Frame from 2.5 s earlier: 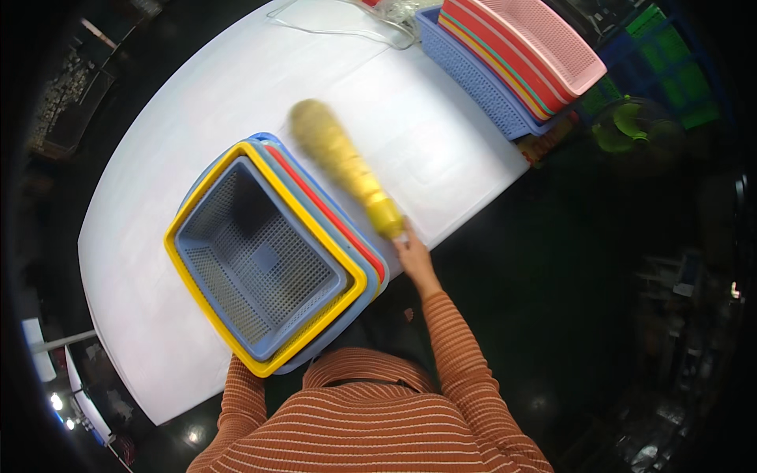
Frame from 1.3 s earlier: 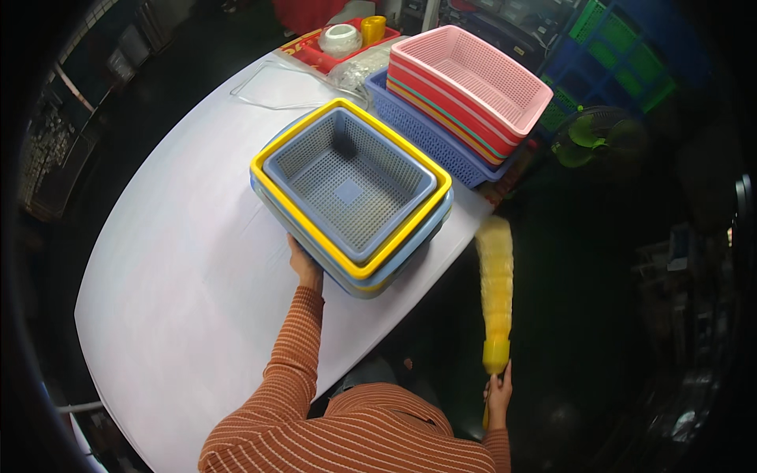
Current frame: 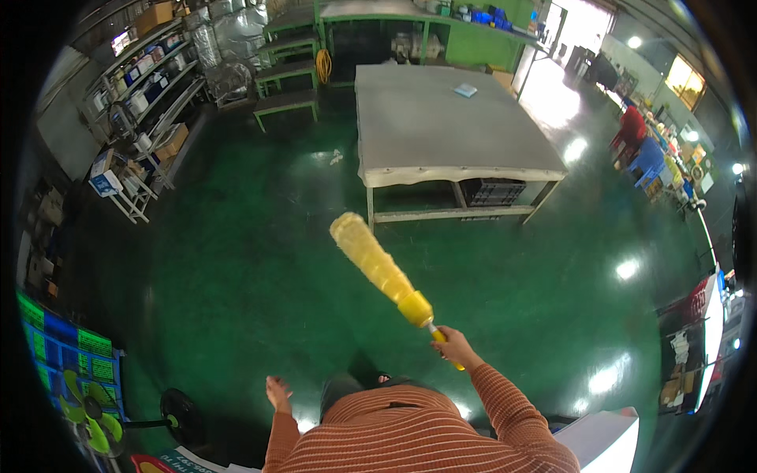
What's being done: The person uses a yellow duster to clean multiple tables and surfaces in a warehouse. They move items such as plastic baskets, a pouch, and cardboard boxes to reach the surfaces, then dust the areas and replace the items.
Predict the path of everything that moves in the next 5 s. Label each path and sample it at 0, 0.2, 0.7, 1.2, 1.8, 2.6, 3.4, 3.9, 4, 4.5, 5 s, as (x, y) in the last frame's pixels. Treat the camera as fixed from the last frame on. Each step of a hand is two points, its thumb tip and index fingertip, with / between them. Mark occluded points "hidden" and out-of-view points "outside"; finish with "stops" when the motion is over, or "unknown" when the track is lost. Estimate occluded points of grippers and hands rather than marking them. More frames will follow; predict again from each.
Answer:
yellow duster: (388, 277) (418, 223) (392, 165) (538, 175) (415, 139) (515, 113) (501, 91) (371, 93) (369, 82) (511, 100) (539, 154)
light blue pouch: (466, 90) (466, 90) (466, 90) (466, 90) (466, 90) (464, 86) (430, 115) (433, 115) (431, 115) (433, 114) (431, 104)
left hand: (268, 376)/(276, 376) (293, 321)/(302, 326) (345, 176)/(349, 182) (412, 135)/(413, 140) (449, 95)/(450, 100) (462, 84)/(453, 88) (423, 122)/(416, 122) (430, 119)/(422, 120) (430, 120)/(423, 120) (428, 121)/(419, 122) (425, 109)/(420, 113)
right hand: (432, 345)/(435, 329) (437, 292)/(439, 284) (405, 211)/(410, 200) (526, 200)/(529, 201) (444, 154)/(438, 154) (505, 126)/(509, 128) (495, 98)/(495, 101) (392, 97)/(385, 98) (391, 89)/(386, 89) (506, 111)/(506, 115) (518, 158)/(521, 162)

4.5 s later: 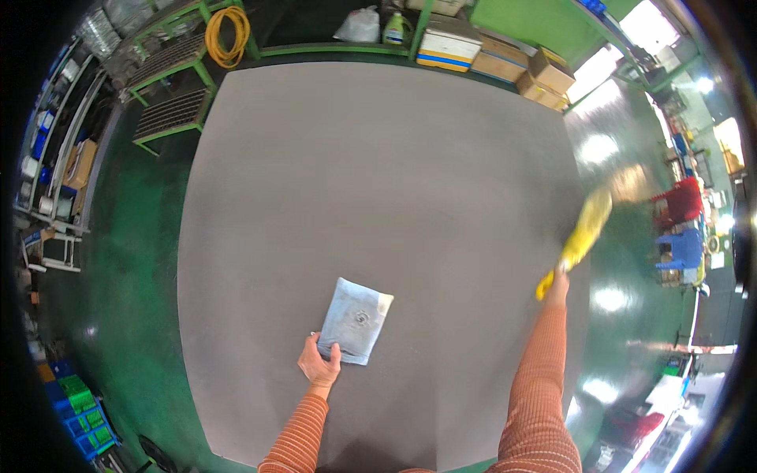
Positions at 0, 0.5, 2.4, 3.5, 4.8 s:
yellow duster: (582, 236) (547, 403) (530, 385) outside (623, 315)
light blue pouch: (356, 320) (345, 326) (150, 419) (539, 457) (612, 297)
left hand: (337, 345)/(318, 335) (327, 335)/(316, 328) (143, 444)/(146, 429) (510, 458)/(509, 453) (597, 309)/(591, 308)
right hand: (558, 264)/(552, 267) (511, 392)/(514, 394) (471, 426)/(486, 421) outside (625, 339)/(624, 340)

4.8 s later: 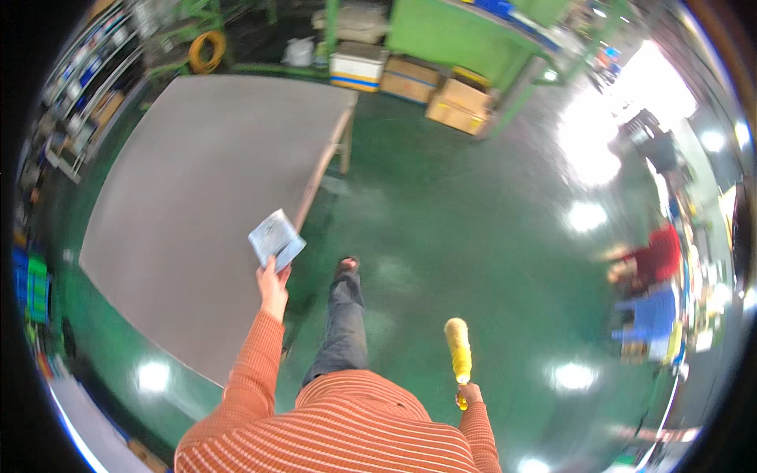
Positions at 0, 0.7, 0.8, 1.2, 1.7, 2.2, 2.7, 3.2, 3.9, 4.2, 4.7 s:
yellow duster: (459, 355) (420, 211) (432, 202) (537, 249) (606, 318) (637, 392) (661, 364) (664, 402) (678, 349) stops
light blue pouch: (277, 240) (285, 116) (285, 116) (285, 116) hidden hidden hidden hidden hidden hidden hidden
left hand: (270, 255)/(273, 256) (309, 148)/(294, 145) (360, 171)/(358, 171) (531, 261)/(526, 275) (606, 327)/(598, 333) (629, 405)/(623, 408) (654, 380)/(651, 383) (660, 386)/(657, 386) (680, 361)/(680, 362) (681, 352)/(680, 352) (681, 355)/(680, 355)
right hand: (456, 390)/(456, 392) (436, 261)/(438, 260) (443, 259)/(446, 257) (512, 318)/(518, 314) (581, 365)/(584, 363) (619, 409)/(617, 411) (652, 383)/(649, 384) (657, 407)/(655, 408) (673, 364)/(670, 366) (670, 369)/(667, 372) (673, 361)/(669, 364)

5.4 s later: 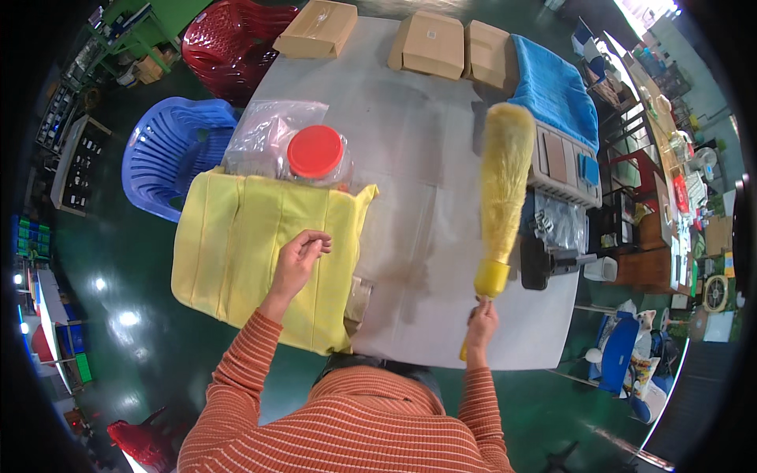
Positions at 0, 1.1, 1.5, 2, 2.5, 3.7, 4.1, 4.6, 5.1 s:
yellow duster: (500, 213) (491, 161) (553, 188) (493, 184) (500, 165) (455, 150) (469, 174) (454, 173) (586, 220)
blue and silver flashlight: hidden hidden (499, 136) (443, 155) (433, 179) (428, 182) (428, 183) (463, 184) (486, 138)
left hand: (319, 242)/(327, 240) (455, 161)/(454, 158) (501, 162)/(491, 155) (452, 176)/(442, 169) (442, 204)/(433, 190) (445, 206)/(436, 194) (442, 206)/(431, 192) (454, 182)/(450, 178) (497, 159)/(480, 152)
right hand: (485, 297)/(475, 298) (484, 257)/(485, 252) (544, 294)/(554, 284) (497, 257)/(514, 244) (496, 181)/(493, 186) (464, 175)/(457, 184) (492, 212)/(483, 216) (483, 276)/(496, 250) (569, 318)/(583, 298)

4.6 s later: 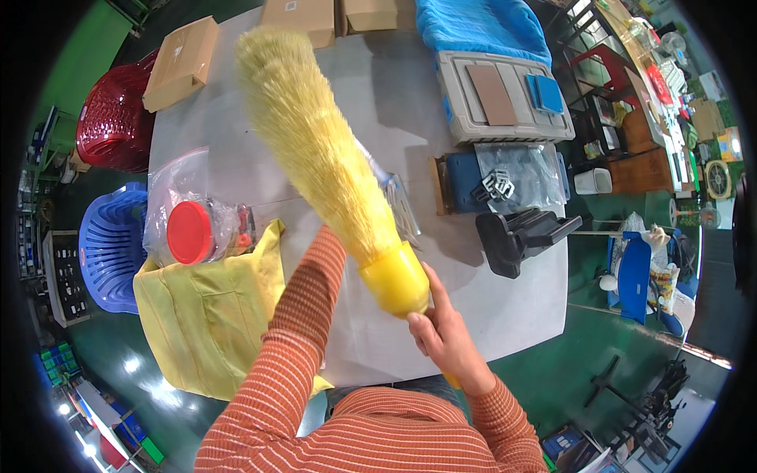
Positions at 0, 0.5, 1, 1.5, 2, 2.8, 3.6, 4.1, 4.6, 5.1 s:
yellow duster: (337, 189) (557, 177) (443, 163) (125, 419) (72, 366) (43, 233) (69, 70) hidden outside (166, 2)
blue and silver flashlight: (378, 173) (397, 96) (400, 112) stops
left hand: (368, 173)/(367, 165) (421, 116)/(399, 113) (359, 306)/(358, 292) (218, 465)/(217, 460) (170, 421)/(169, 418) (90, 301)/(92, 300) (99, 178)/(100, 179) (147, 14)/(151, 13) outside outside
right hand: (413, 315)/(429, 267) (551, 328)/(570, 290) (504, 357)/(502, 320) (206, 454)/(199, 440) (107, 393)/(105, 386) (51, 263)/(52, 256) (65, 95)/(68, 90) (101, 31)/(99, 35) (139, 3)/(135, 7) (167, 9)/(164, 13)

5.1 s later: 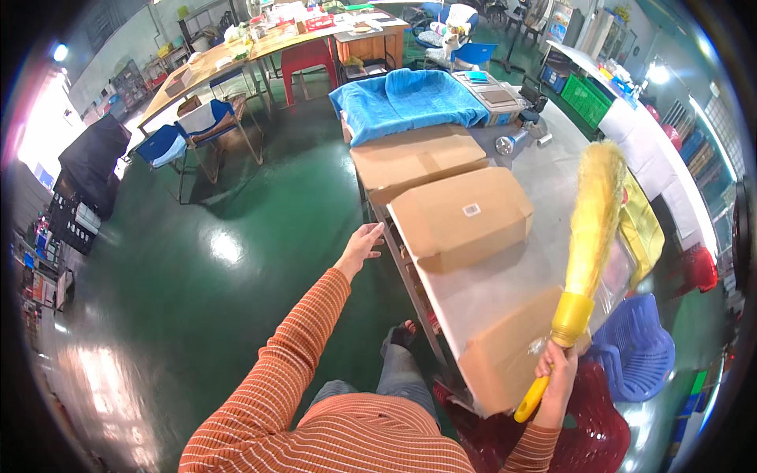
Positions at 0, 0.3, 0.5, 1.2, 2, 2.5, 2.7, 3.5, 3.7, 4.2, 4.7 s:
yellow duster: (583, 266) (546, 223) (554, 221) (549, 210) (484, 163) (369, 229) (461, 178) (479, 189) (394, 218) (468, 178) (368, 211)
cardboard box with barcode label: (461, 218) (460, 216) (465, 208) (483, 218) stops
cardboard box with brown tape: (418, 157) (418, 157) (418, 157) (412, 164) (383, 186) (291, 169) (249, 160) (247, 155) (243, 149) (243, 148) (250, 146)
left hand: (380, 228)/(378, 231) (406, 208)/(395, 215) (411, 206)/(406, 213) (361, 174)/(364, 184) (331, 216)/(336, 218) (221, 232)/(231, 230) (190, 228)/(198, 228) (193, 218)/(201, 217) (187, 209)/(194, 208) (184, 207)/(192, 206) (193, 201)/(202, 200)
right hand: (549, 342)/(554, 343) (531, 277)/(534, 282) (533, 278)/(538, 281) (528, 263)/(533, 266) (490, 185)/(497, 192) (421, 255)/(433, 233) (479, 235)/(495, 224) (456, 200)/(461, 212) (378, 246)/(399, 250) (462, 201)/(472, 208) (409, 262)/(429, 242)

